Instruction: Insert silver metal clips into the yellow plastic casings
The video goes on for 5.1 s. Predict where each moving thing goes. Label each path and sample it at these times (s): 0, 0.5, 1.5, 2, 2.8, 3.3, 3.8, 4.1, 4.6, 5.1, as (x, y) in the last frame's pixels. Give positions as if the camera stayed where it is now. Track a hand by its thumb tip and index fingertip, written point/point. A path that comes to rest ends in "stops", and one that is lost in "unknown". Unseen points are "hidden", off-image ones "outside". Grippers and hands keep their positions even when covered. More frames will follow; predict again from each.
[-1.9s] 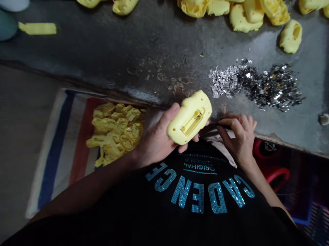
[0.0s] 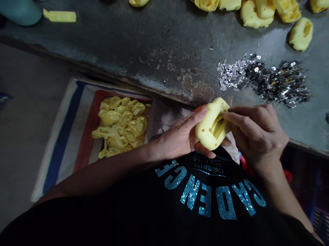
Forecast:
yellow plastic casing: (213, 124) (214, 125) (207, 112) (152, 111) hidden hidden hidden hidden hidden hidden
yellow plastic casing: hidden hidden hidden hidden (209, 29) (186, 151) (202, 131) (211, 119) (218, 120) (216, 128)
silver metal clip: hidden hidden hidden hidden hidden hidden hidden (255, 108) (251, 109) (239, 112)
left hand: (212, 106)/(230, 108) (212, 107)/(229, 106) (198, 129)/(202, 112) (132, 117)/(134, 114) (148, 94)/(168, 97) (193, 142)/(196, 141) unknown
right hand: (229, 122)/(218, 115) (230, 122)/(221, 114) (206, 115)/(215, 90) (156, 91)/(146, 72) (223, 47)/(209, 49) (265, 117)/(260, 112) (261, 104)/(258, 105) (257, 111)/(254, 109) (254, 111)/(252, 110) (239, 117)/(241, 114)

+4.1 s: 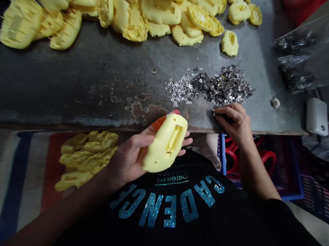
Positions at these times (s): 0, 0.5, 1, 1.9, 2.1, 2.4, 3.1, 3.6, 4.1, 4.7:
yellow plastic casing: (166, 143) (170, 143) (171, 150) (173, 151) (173, 151) (171, 152) (173, 152) (175, 151) (175, 153) (175, 156)
silver metal clip: (214, 113) (206, 118) (187, 130) (191, 133) (189, 132) (186, 135) (191, 134) (195, 135) (197, 135) (192, 136)
left hand: (160, 137)/(176, 115) (162, 124)/(187, 127) (160, 131)/(186, 130) (159, 132)/(187, 128) (158, 133)/(186, 125) (156, 131)/(185, 123) (157, 133)/(187, 124) (159, 135)/(186, 122) (163, 134)/(186, 126) (171, 142)/(188, 131)
right hand: (216, 116)/(213, 114) (209, 119)/(206, 119) (191, 132)/(186, 133) (196, 133)/(187, 135) (197, 135)/(184, 135) (197, 138)/(181, 138) (201, 137)/(188, 137) (200, 137)/(198, 137) (197, 137)/(204, 140) (190, 138)/(194, 138)

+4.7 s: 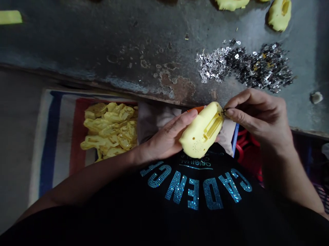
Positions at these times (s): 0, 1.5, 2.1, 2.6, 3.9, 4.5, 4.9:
yellow plastic casing: (202, 130) (202, 130) (201, 130) (202, 132) (166, 82) (187, 84) (187, 91)
left hand: (207, 111)/(216, 109) (202, 108)/(216, 107) (199, 107)/(218, 106) (201, 109)/(214, 107) (166, 114)/(158, 61) (173, 74)/(198, 77) (179, 78)/(192, 75)
right hand: (221, 114)/(227, 114) (225, 116)/(220, 115) (228, 117)/(214, 112) (217, 120)/(216, 108) (211, 91)/(209, 87) (237, 95)/(233, 94) (227, 86)/(224, 89)

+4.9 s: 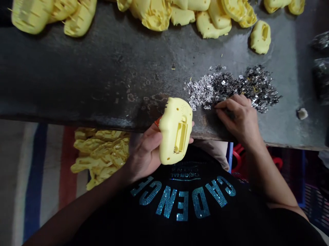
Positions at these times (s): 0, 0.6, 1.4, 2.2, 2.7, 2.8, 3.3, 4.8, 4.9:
yellow plastic casing: (176, 131) (182, 135) (192, 153) (194, 155) (199, 156) (200, 156) (164, 133) (178, 139) (178, 139)
silver metal clip: (215, 107) (217, 116) (204, 144) (207, 148) hidden hidden hidden hidden hidden
left hand: (165, 128)/(181, 108) (168, 127)/(194, 117) (182, 139)/(207, 143) (187, 145)/(210, 137) (195, 171)/(200, 142) (195, 170)/(200, 146) (151, 138)/(164, 112) (166, 146)/(178, 122) (166, 146)/(177, 123)
right hand: (217, 110)/(215, 112) (221, 117)/(216, 115) (210, 149)/(201, 153) (213, 151)/(204, 159) (202, 149)/(204, 128) (203, 149)/(207, 129) (215, 109)/(212, 109) (213, 124)/(210, 124) (212, 125)/(211, 127)

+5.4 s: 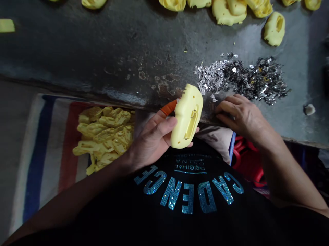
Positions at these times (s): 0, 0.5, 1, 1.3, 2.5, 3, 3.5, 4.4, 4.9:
yellow plastic casing: (187, 116) (195, 128) (198, 134) (199, 133) (151, 130) (90, 138) hidden hidden hidden
yellow plastic casing: hidden hidden hidden hidden hidden hidden hidden (186, 92) (203, 115)
silver metal clip: (214, 114) (211, 120) (205, 123) hidden hidden hidden hidden hidden hidden
left hand: (178, 116)/(185, 103) (187, 119)/(210, 110) (189, 123)/(214, 115) (189, 126)/(209, 111) (140, 136)/(162, 124) (95, 141)/(91, 131) (107, 121)/(103, 109) (144, 79)/(175, 81) (209, 143)/(205, 83)
right hand: (216, 113)/(217, 117) (214, 122)/(219, 124) (207, 121)/(207, 125) (207, 120)/(209, 126) (159, 121)/(151, 98) (175, 25)/(171, 17) (188, 24)/(182, 11) (219, 76)/(214, 78) (223, 130)/(205, 125)

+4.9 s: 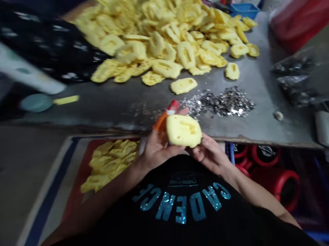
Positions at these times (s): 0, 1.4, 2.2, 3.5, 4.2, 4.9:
yellow plastic casing: (184, 131) (185, 147) (184, 147) (190, 154) stops
silver metal clip: hidden (241, 122) (233, 126) (200, 137) (200, 136) hidden
left hand: (187, 148)/(177, 111) (186, 126)/(196, 133) (184, 126)/(198, 133) (190, 131)/(208, 137) (189, 132)/(207, 137) (188, 140)/(198, 132)
right hand: (199, 139)/(192, 139) (243, 125)/(243, 124) (233, 127)/(232, 128) (204, 142)/(195, 140) (206, 138)/(194, 135) (200, 144)/(198, 137)

